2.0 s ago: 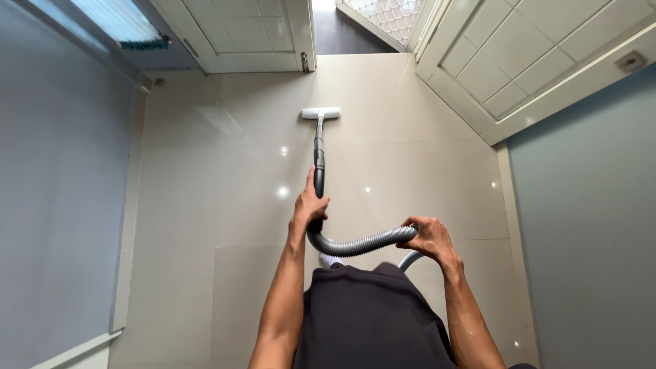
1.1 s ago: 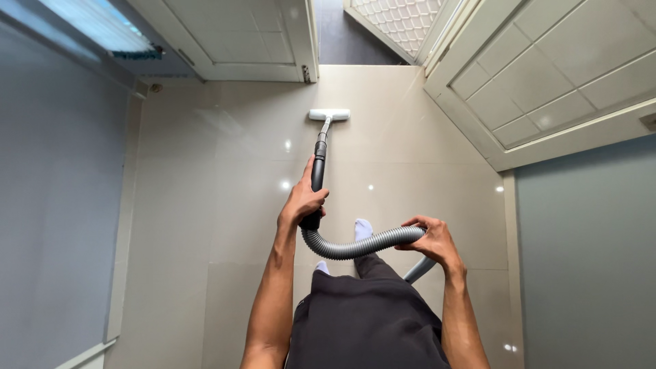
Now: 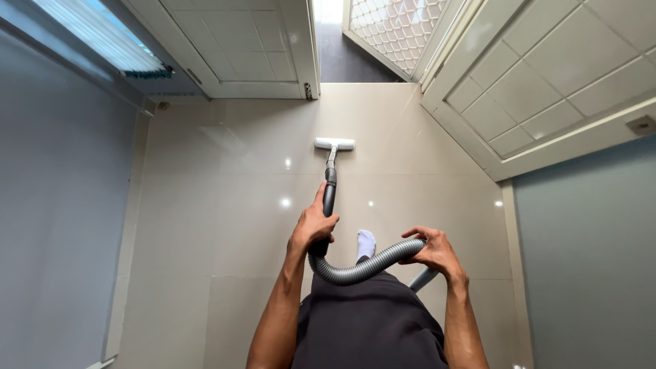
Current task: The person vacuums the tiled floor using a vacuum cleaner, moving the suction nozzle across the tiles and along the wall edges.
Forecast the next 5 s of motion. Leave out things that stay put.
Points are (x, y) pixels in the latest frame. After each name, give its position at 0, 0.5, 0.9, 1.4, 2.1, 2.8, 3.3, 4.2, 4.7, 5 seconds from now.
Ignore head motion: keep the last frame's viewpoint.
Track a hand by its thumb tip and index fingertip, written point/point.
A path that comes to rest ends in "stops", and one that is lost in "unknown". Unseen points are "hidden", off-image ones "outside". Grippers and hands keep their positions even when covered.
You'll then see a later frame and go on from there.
vacuum wand with black handle and white nozzle: (331, 177) (316, 198) (320, 208) (326, 246) (309, 284) (272, 331) (267, 344) outside outside outside
gray ribbed vacuum hose: (374, 264) (362, 297) (364, 308) (371, 358) outside outside outside outside outside outside
left hand: (330, 219)/(319, 180) (316, 237)/(303, 200) (321, 248)/(308, 210) (325, 285)/(312, 245) (307, 324)/(295, 283) outside/(257, 327) outside/(253, 342) outside outside outside
right hand: (400, 262)/(404, 237) (389, 312)/(401, 287) (394, 329)/(404, 304) outside/(407, 351) outside outside outside outside outside outside

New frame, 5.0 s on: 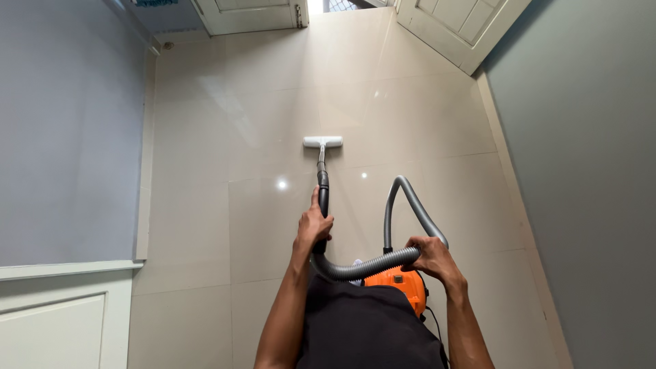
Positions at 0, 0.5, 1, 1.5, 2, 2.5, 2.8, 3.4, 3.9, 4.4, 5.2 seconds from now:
vacuum wand with black handle and white nozzle: (323, 178) (297, 192) (232, 253) (239, 222) (256, 214) (250, 230) (260, 241) (326, 200) (388, 197) (533, 217) outside
gray ribbed vacuum hose: (374, 266) (346, 282) (298, 331) (299, 307) (313, 298) (317, 313) (310, 330) (321, 308) (350, 294) (463, 299) (602, 306)
left hand: (327, 219)/(310, 185) (297, 232)/(282, 197) (237, 306)/(220, 263) (247, 267)/(229, 232) (267, 254)/(247, 225) (259, 276)/(238, 240) (251, 296)/(243, 248) (302, 237)/(315, 199) (352, 226)/(373, 194) (489, 231)/(516, 211) (653, 275)/outside
right hand: (402, 270)/(406, 254) (373, 280)/(376, 267) (325, 307)/(320, 291) (329, 308)/(326, 287) (341, 295)/(337, 275) (347, 299)/(343, 272) (335, 311)/(335, 278) (338, 341)/(356, 312) (374, 321)/(388, 291) (465, 333)/(481, 329) (600, 327)/(597, 340)

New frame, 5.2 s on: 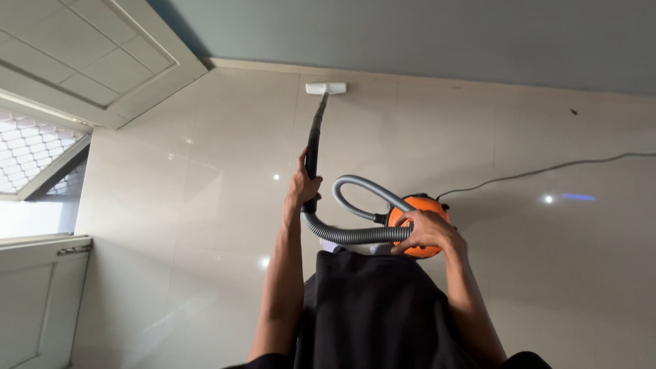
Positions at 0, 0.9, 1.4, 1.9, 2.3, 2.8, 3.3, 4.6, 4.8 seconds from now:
vacuum wand with black handle and white nozzle: (315, 135) (320, 129) (333, 122) (372, 119) (413, 129) (422, 133) (404, 134) (386, 61) (396, 53)
gray ribbed vacuum hose: (369, 236) (365, 237) (373, 232) (403, 230) (434, 244) (427, 241) (400, 238) (345, 158) (350, 148)
orange vacuum cleaner canister: (419, 225) (419, 225) (419, 225) (513, 265) (590, 296) (591, 302) (510, 322) stops
left hand: (316, 180)/(302, 147) (321, 173)/(310, 136) (333, 169)/(323, 135) (369, 165)/(360, 128) (411, 179)/(402, 140) (411, 178)/(408, 139) (384, 176)/(390, 138) (349, 87)/(371, 61) (359, 75)/(383, 52)
right hand: (396, 258)/(399, 228) (395, 261)/(401, 228) (402, 255)/(411, 225) (432, 253)/(435, 222) (480, 262)/(478, 226) (468, 261)/(468, 227) (437, 258)/(438, 224) (367, 180)/(382, 160) (364, 171)/(383, 152)

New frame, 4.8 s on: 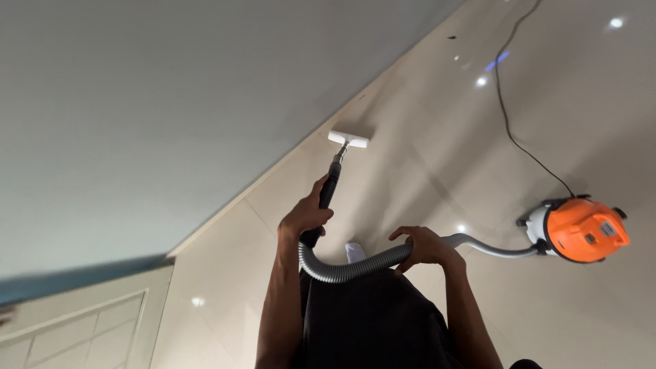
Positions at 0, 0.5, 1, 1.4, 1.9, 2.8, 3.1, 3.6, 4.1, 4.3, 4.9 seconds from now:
vacuum wand with black handle and white nozzle: (335, 171) (331, 150) (328, 237) (358, 328) outside (414, 341) (420, 291) (426, 270) (429, 233) (425, 197) (418, 146)
gray ribbed vacuum hose: (369, 264) (338, 247) (338, 341) outside outside outside outside outside (477, 346) (466, 307) (454, 255)
left hand: (327, 216)/(323, 176) (313, 187)/(322, 150) (317, 279)/(317, 235) outside/(346, 330) outside outside/(398, 337) (420, 336)/(406, 290) (423, 316)/(412, 268) (428, 284)/(415, 238) (423, 243)/(412, 201) (415, 194)/(403, 155)
right hand: (400, 276)/(394, 240) (364, 262)/(371, 231) (368, 368)/(375, 329) outside outside outside outside outside (508, 359)/(502, 324) (493, 325)/(492, 296) (483, 269)/(485, 248)

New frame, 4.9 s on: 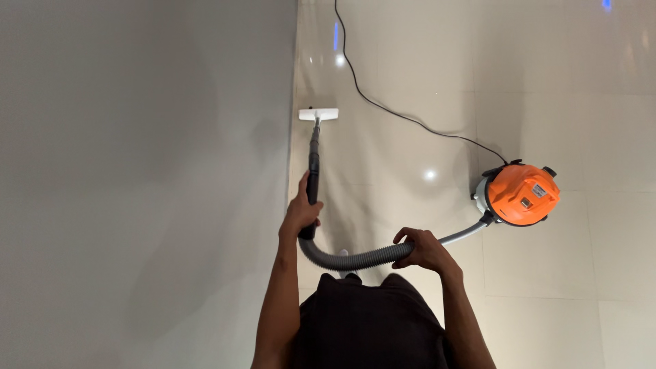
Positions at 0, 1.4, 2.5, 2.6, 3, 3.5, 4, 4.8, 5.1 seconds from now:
vacuum wand with black handle and white nozzle: (314, 160) (355, 68) (401, 133) (399, 128) (419, 142) (423, 154) (410, 152) (422, 169) (410, 158)
gray ribbed vacuum hose: (369, 258) (425, 150) (491, 212) (492, 207) (513, 219) (513, 214) (503, 206) (529, 213) (526, 201)
left hand: (320, 207)/(303, 171) (366, 99)/(345, 73) (419, 166)/(391, 140) (418, 161)/(390, 136) (440, 174)/(409, 148) (442, 178)/(408, 158) (432, 173)/(398, 157) (453, 194)/(416, 182) (440, 182)/(406, 172)
right hand: (396, 267)/(397, 245) (453, 157)/(450, 142) (528, 218)/(517, 195) (525, 218)/(516, 195) (551, 218)/(536, 191) (548, 208)/(532, 183) (538, 200)/(519, 180) (561, 196)/(536, 178) (565, 193)/(543, 179)

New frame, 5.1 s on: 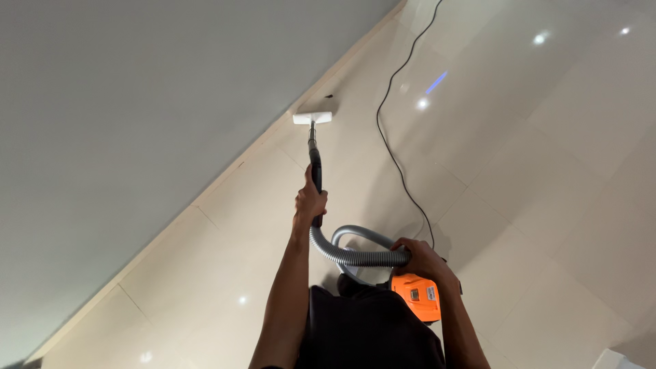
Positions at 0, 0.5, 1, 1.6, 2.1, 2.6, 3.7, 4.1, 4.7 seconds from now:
vacuum wand with black handle and white nozzle: (315, 157) (307, 193) (287, 199) (284, 204) (280, 224) (264, 240) (245, 246) (248, 238) (248, 253)
gray ribbed vacuum hose: (366, 258) (368, 292) (375, 282) (377, 284) (381, 293) (376, 300) (355, 296) (352, 292) (356, 297)
left hand: (322, 193)/(305, 165) (320, 233)/(297, 206) (307, 230)/(281, 217) (308, 232)/(278, 221) (306, 246)/(276, 238) (295, 260)/(264, 255) (281, 268)/(249, 264) (280, 258)/(247, 250) (280, 269)/(245, 265)
right hand: (396, 276)/(394, 254) (402, 290)/(391, 263) (412, 292)/(407, 267) (417, 296)/(407, 274) (421, 301)/(410, 281) (417, 307)/(406, 290) (395, 290)/(378, 275) (387, 285)/(367, 271) (388, 285)/(369, 272)

